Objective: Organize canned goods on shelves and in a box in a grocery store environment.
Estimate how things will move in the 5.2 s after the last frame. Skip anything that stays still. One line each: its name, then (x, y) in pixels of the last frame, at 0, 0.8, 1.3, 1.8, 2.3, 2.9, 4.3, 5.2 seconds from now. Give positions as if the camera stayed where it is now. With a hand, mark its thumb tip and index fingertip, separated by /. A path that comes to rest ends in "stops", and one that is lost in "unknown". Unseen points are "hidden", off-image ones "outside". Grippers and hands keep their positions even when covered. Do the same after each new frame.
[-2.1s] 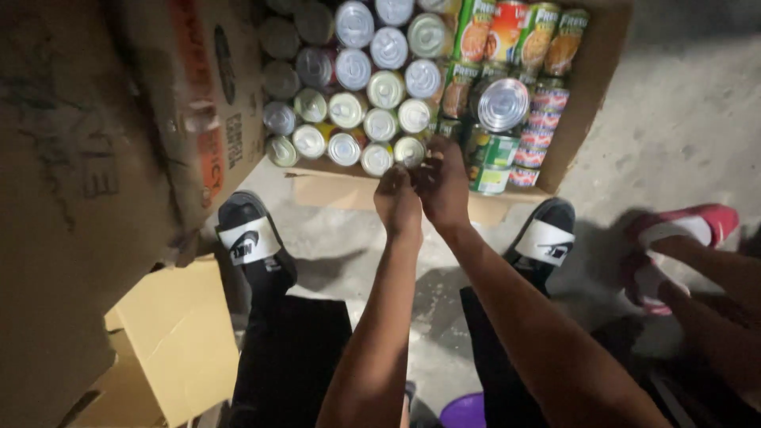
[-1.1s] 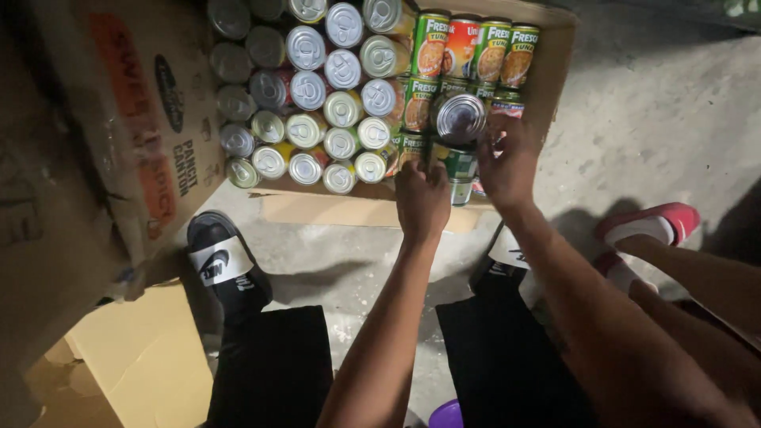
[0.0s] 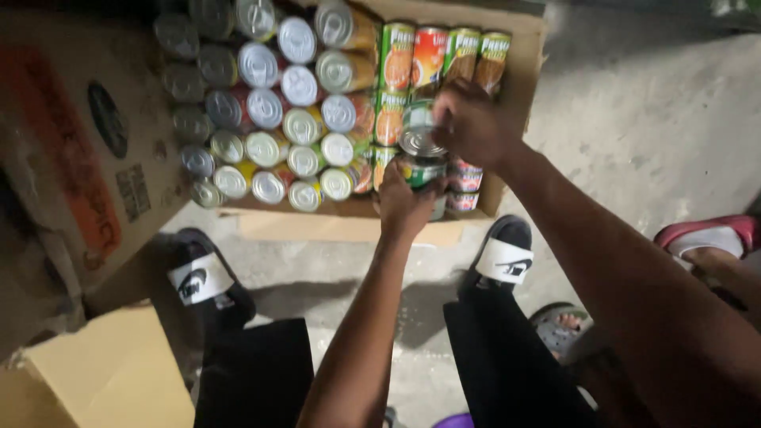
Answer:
short pale green can: (422, 115) (478, 108) (493, 107) (493, 107) (493, 107) (493, 107) (493, 107) hidden
short dark green can: (422, 159) (437, 166) (421, 156) (499, 145) (515, 74) (491, 82) (513, 56) hidden
left hand: (446, 180)/(401, 158) (460, 175)/(419, 154) (445, 163)/(409, 148) (488, 175)/(450, 138) (435, 234)/(423, 195) (434, 233)/(421, 193) (411, 294)/(379, 243) unknown
right hand: (429, 136)/(440, 113) (489, 128)/(476, 85) (507, 156)/(519, 110) (501, 179)/(514, 123) (519, 95)/(525, 58) (517, 117)/(508, 82) (485, 280)/(492, 248) unknown

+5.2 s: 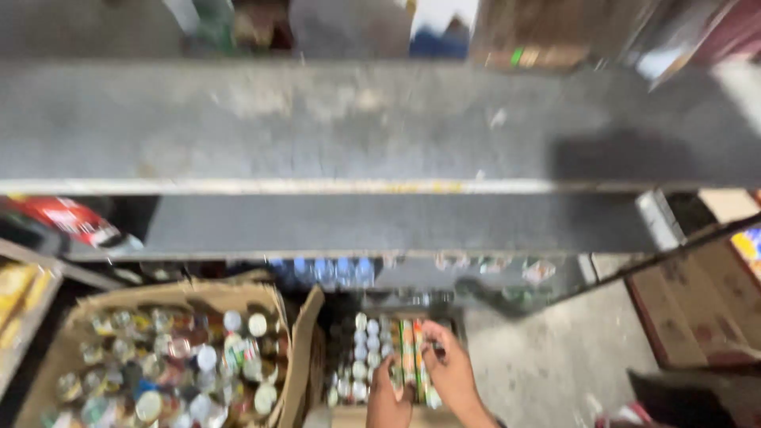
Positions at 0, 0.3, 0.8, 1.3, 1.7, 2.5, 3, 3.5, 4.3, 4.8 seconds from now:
red and white Uni-Pak can: hidden outside outside outside outside outside outside (410, 242) outside (412, 374)
dark olive green can: hidden outside outside outside outside outside outside (307, 189) outside (396, 383)
left hand: (410, 382)/(389, 354) (416, 340)/(390, 309) (395, 163)/(360, 113) outside outside outside outside (339, 253)/(287, 195) outside/(374, 424) (405, 389)/(390, 380)
right hand: (425, 349)/(427, 327) (430, 319)/(432, 294) (441, 119)/(447, 82) outside outside outside outside (419, 292)/(463, 207) outside (413, 383)/(414, 366)

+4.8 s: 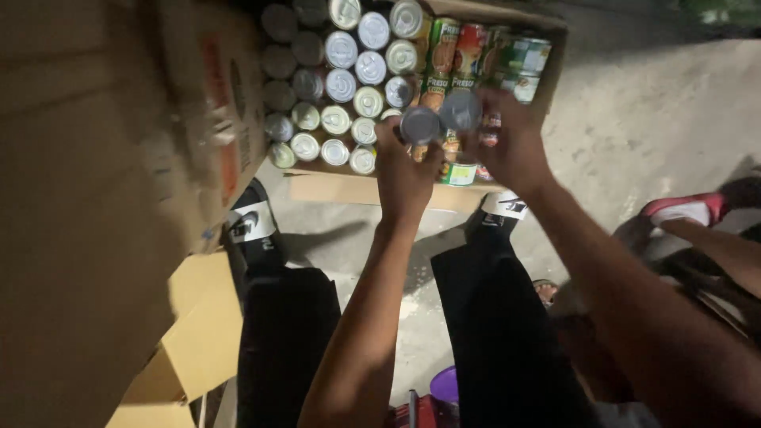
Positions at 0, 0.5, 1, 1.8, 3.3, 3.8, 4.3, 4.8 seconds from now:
red and white Uni-Pak can: (460, 113) (433, 42) (427, 38) (434, 42) (434, 42) hidden hidden hidden
dark olive green can: (420, 127) (419, 114) (422, 120) (430, 85) hidden hidden hidden hidden
left hand: (439, 144)/(404, 120) (436, 126)/(405, 106) (439, 131)/(413, 109) (426, 114)/(406, 80) unknown
right hand: (461, 133)/(477, 92) (438, 53)/(442, 30) (440, 59)/(448, 33) (430, 99)/(443, 64) unknown

